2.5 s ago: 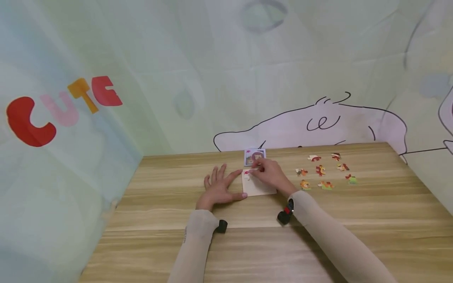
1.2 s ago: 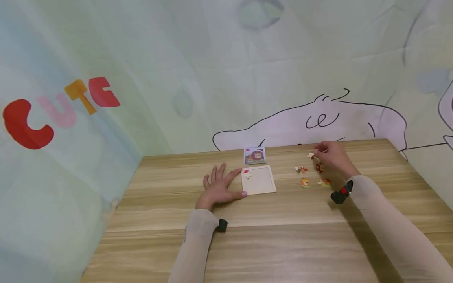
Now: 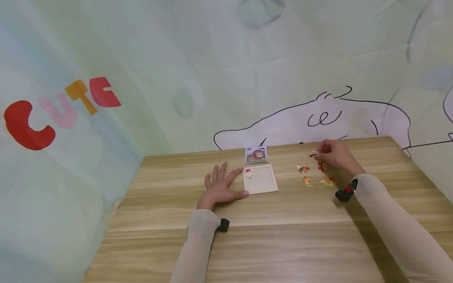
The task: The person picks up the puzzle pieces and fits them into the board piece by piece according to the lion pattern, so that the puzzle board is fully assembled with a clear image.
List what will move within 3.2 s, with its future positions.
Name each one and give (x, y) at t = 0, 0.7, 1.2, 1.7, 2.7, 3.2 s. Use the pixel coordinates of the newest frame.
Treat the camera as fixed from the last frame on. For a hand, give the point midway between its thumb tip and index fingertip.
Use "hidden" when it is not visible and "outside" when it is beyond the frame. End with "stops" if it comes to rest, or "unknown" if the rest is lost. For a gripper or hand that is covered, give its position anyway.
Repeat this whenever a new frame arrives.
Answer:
white puzzle piece with red mane arc: (316, 154) (289, 154) (272, 163) (258, 171) stops
right hand: (306, 154) (283, 153) (265, 159) (253, 167) (248, 168) (248, 166)

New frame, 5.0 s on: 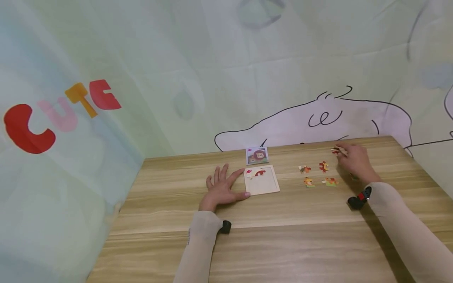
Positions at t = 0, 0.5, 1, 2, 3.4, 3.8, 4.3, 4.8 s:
dark red and white corner puzzle piece: (335, 150) (336, 151) (337, 151) (305, 154) (266, 169) stops
right hand: (326, 148) (327, 152) (329, 153) (297, 152) (258, 167) (258, 168) (258, 166) (263, 160)

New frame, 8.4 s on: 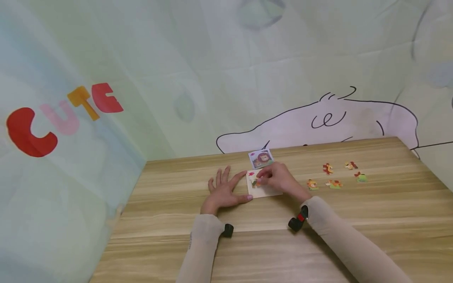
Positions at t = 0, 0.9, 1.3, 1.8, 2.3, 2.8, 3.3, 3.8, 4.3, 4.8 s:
right hand: (249, 179) (248, 180) (248, 180) (247, 181) (247, 178) (256, 165) (283, 156) (306, 159) (316, 164) (316, 166)

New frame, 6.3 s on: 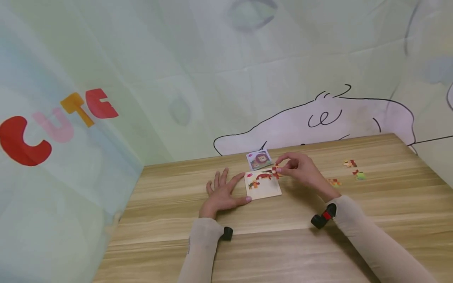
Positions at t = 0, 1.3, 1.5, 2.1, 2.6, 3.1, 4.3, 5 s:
red and orange lion face puzzle piece: (277, 171) (260, 183) stops
right hand: (268, 167) (250, 177) (250, 178) (251, 178) (253, 171) (267, 158) (335, 153) (339, 162)

